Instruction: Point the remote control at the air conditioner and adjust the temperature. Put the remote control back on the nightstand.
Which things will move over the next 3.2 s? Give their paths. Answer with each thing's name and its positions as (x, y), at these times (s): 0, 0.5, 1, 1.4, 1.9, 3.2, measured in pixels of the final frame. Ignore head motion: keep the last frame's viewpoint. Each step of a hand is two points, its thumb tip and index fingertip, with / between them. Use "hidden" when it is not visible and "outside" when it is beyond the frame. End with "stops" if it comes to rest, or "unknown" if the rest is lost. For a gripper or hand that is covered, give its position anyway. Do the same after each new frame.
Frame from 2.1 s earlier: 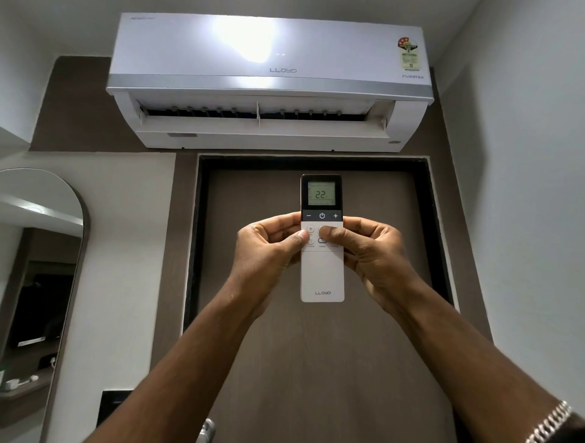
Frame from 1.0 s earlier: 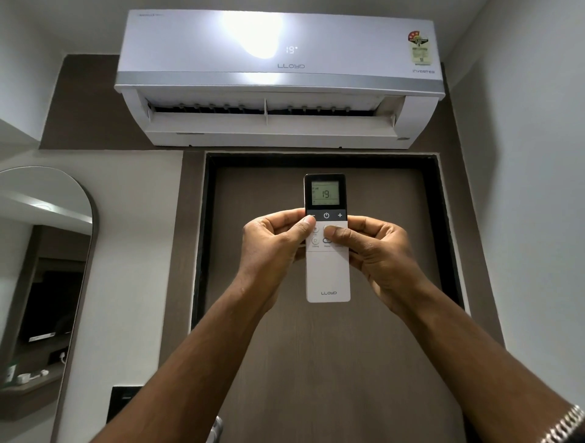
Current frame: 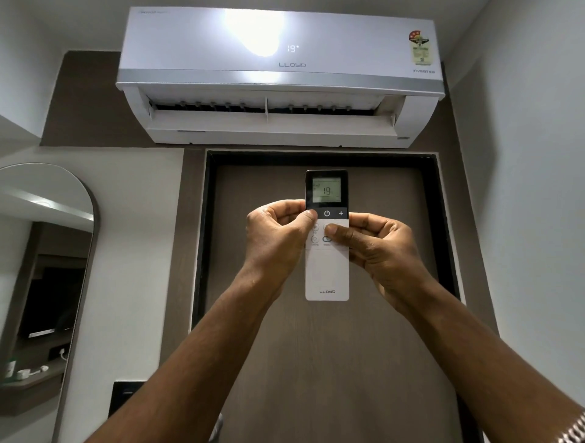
white air conditioner remote control: (327, 236) (327, 238) (323, 242) (321, 243) (329, 265) hidden
left hand: (312, 211)/(311, 208) (311, 212)/(313, 208) (309, 216)/(311, 212) (305, 218)/(306, 217) (313, 245)/(316, 234) unknown
right hand: (335, 234)/(333, 220) (335, 235)/(332, 221) (332, 238)/(330, 226) (331, 241)/(329, 228) (338, 263)/(335, 250) unknown

